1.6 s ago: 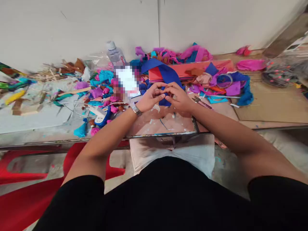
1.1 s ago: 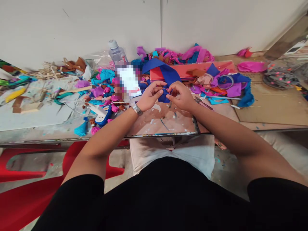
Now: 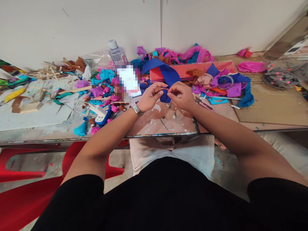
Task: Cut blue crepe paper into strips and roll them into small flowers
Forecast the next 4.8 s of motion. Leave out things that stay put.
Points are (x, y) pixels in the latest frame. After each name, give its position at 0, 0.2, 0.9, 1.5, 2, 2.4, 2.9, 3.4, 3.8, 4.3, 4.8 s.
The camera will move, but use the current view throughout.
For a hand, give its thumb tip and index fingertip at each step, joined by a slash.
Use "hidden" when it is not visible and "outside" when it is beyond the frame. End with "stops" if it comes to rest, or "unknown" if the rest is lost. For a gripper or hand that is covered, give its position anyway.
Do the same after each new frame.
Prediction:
left hand: (166, 93)/(167, 88) (166, 93)/(166, 87) (168, 95)/(169, 92) (168, 97)/(167, 94) (166, 92)/(166, 91) (165, 93)/(164, 93) (164, 89)/(163, 92) (163, 89)/(162, 88) (165, 93)/(163, 89) (167, 100)/(167, 95) (164, 101)/(167, 85)
right hand: (167, 94)/(169, 94) (166, 93)/(169, 94) (165, 95)/(170, 93) (166, 95)/(170, 93) (168, 92)/(169, 91) (168, 101)/(166, 100) (171, 94)/(171, 93) (169, 93)/(169, 93) (170, 89)/(170, 93) (166, 94)/(169, 93) (164, 101)/(163, 93)

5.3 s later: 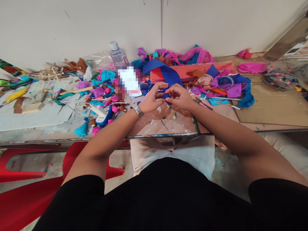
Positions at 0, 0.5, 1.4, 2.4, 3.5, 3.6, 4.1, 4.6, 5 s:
left hand: (167, 102)/(168, 87) (171, 101)/(169, 102) (171, 100)/(163, 104) (169, 99)/(162, 103) (168, 97)/(163, 103) (168, 97)/(162, 103) (168, 98)/(164, 101) stops
right hand: (165, 99)/(166, 94) (165, 97)/(167, 92) (165, 97)/(170, 99) (165, 97)/(170, 100) (165, 96)/(169, 100) (165, 96)/(169, 100) (167, 95)/(168, 97) (166, 97)/(164, 97) (166, 98)/(166, 97)

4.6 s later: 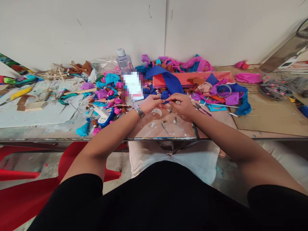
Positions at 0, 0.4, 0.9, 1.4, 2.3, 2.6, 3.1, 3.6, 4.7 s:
left hand: (168, 102)/(164, 102) (169, 104)/(165, 104) (167, 106)/(166, 106) (170, 105)/(168, 106) (170, 105)/(167, 107) (170, 104)/(167, 105) (171, 105)/(168, 107) (171, 101)/(169, 106) (172, 102)/(171, 107)
right hand: (168, 102)/(166, 102) (167, 102)/(167, 102) (166, 102)/(173, 99) (168, 102)/(174, 95) (167, 102)/(172, 94) (166, 101)/(170, 96) (167, 101)/(171, 101) (168, 100)/(169, 98) (169, 99)/(169, 98)

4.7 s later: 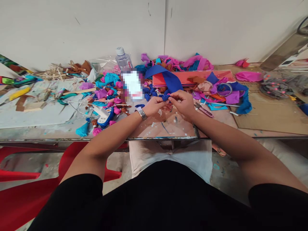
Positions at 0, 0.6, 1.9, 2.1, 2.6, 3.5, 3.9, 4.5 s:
left hand: (172, 101)/(171, 106) (172, 104)/(171, 105) (171, 99)/(169, 103) (168, 102)/(167, 105) (166, 106)/(167, 109) (166, 103)/(164, 105) (169, 100)/(166, 103) (168, 97)/(165, 99)

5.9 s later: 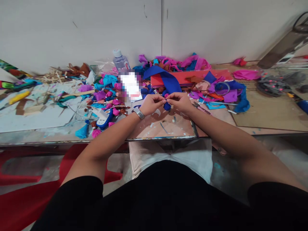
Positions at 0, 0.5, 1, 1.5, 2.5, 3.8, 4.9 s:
small blue crepe paper piece with pink tip: (167, 104) (167, 104) (164, 100) (163, 97) stops
left hand: (168, 101)/(165, 103) (168, 101)/(165, 104) (169, 104)/(168, 101) (169, 101)/(167, 95) (168, 104)/(167, 94) unknown

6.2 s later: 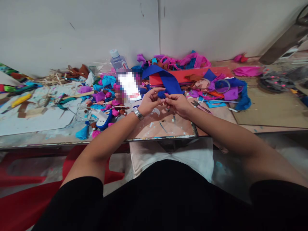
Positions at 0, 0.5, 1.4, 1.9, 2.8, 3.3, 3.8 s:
small blue crepe paper piece with pink tip: (162, 95) (163, 95) (166, 98) (166, 96) (168, 98) (163, 94) (165, 96)
left hand: (165, 102)/(165, 90) (166, 101)/(166, 98) (164, 101)/(164, 99) (163, 99)/(163, 98) (164, 101)/(164, 102) (160, 97)/(160, 100) (161, 99)/(162, 101)
right hand: (164, 100)/(166, 103) (165, 100)/(165, 103) (163, 101)/(164, 96) (164, 100)/(165, 94) (163, 103)/(164, 95) (159, 96)/(157, 92) (161, 98)/(160, 96)

